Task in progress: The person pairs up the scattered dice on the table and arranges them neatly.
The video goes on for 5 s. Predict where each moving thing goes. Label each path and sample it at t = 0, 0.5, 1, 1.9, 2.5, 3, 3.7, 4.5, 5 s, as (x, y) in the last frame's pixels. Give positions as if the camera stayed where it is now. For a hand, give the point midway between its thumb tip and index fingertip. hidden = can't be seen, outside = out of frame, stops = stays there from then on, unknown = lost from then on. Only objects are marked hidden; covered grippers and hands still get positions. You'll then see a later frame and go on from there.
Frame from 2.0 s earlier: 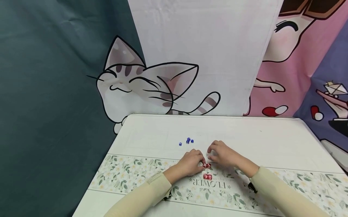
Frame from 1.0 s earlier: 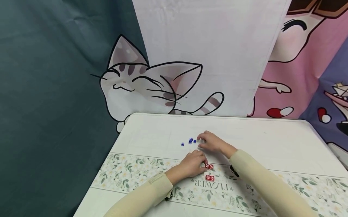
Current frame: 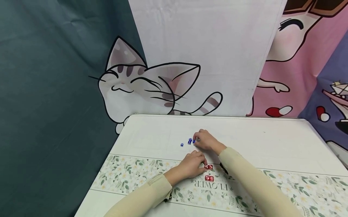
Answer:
small blue die: (194, 142) (195, 142) (198, 144) (203, 150) (207, 153) (210, 157) (211, 159) stops
left hand: (206, 169) (206, 169) (206, 169) (206, 169) (206, 169) (206, 169) (207, 169) (196, 153) (184, 145)
right hand: (194, 143) (195, 144) (198, 146) (203, 152) (206, 156) (210, 159) (211, 161) stops

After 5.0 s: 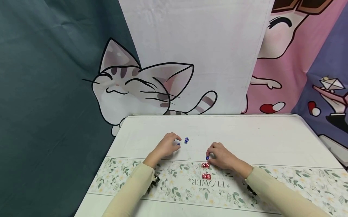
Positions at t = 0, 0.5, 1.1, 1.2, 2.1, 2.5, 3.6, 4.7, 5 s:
small blue die: (178, 144) (178, 144) (179, 145) (179, 145) (181, 148) (184, 150) (193, 154) (202, 157) (203, 158)
left hand: (180, 144) (178, 146) (178, 147) (178, 147) (181, 150) (184, 152) (193, 156) (201, 159) (203, 159)

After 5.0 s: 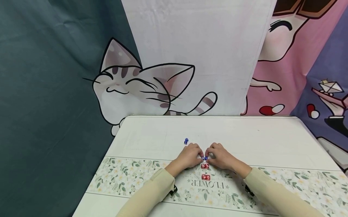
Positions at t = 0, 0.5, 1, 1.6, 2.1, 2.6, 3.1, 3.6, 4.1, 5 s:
small blue die: (185, 143) (185, 143) (185, 143) (185, 143) (185, 143) (185, 143) (186, 143) (191, 147) (196, 149) (201, 152)
left hand: (203, 160) (203, 160) (201, 159) (189, 146) (185, 144) (185, 144) (186, 145) (191, 149) (196, 151) (201, 154)

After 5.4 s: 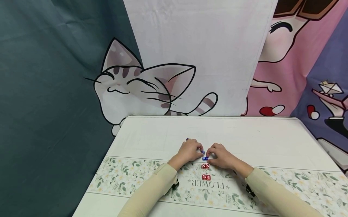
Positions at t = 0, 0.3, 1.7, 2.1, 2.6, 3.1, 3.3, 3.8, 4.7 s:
small blue die: (187, 139) (187, 139) (187, 139) (187, 139) (188, 140) (188, 140) (188, 140) (190, 143) (197, 150)
left hand: (203, 154) (204, 154) (197, 146) (187, 140) (188, 141) (188, 142) (188, 142) (191, 145) (198, 152)

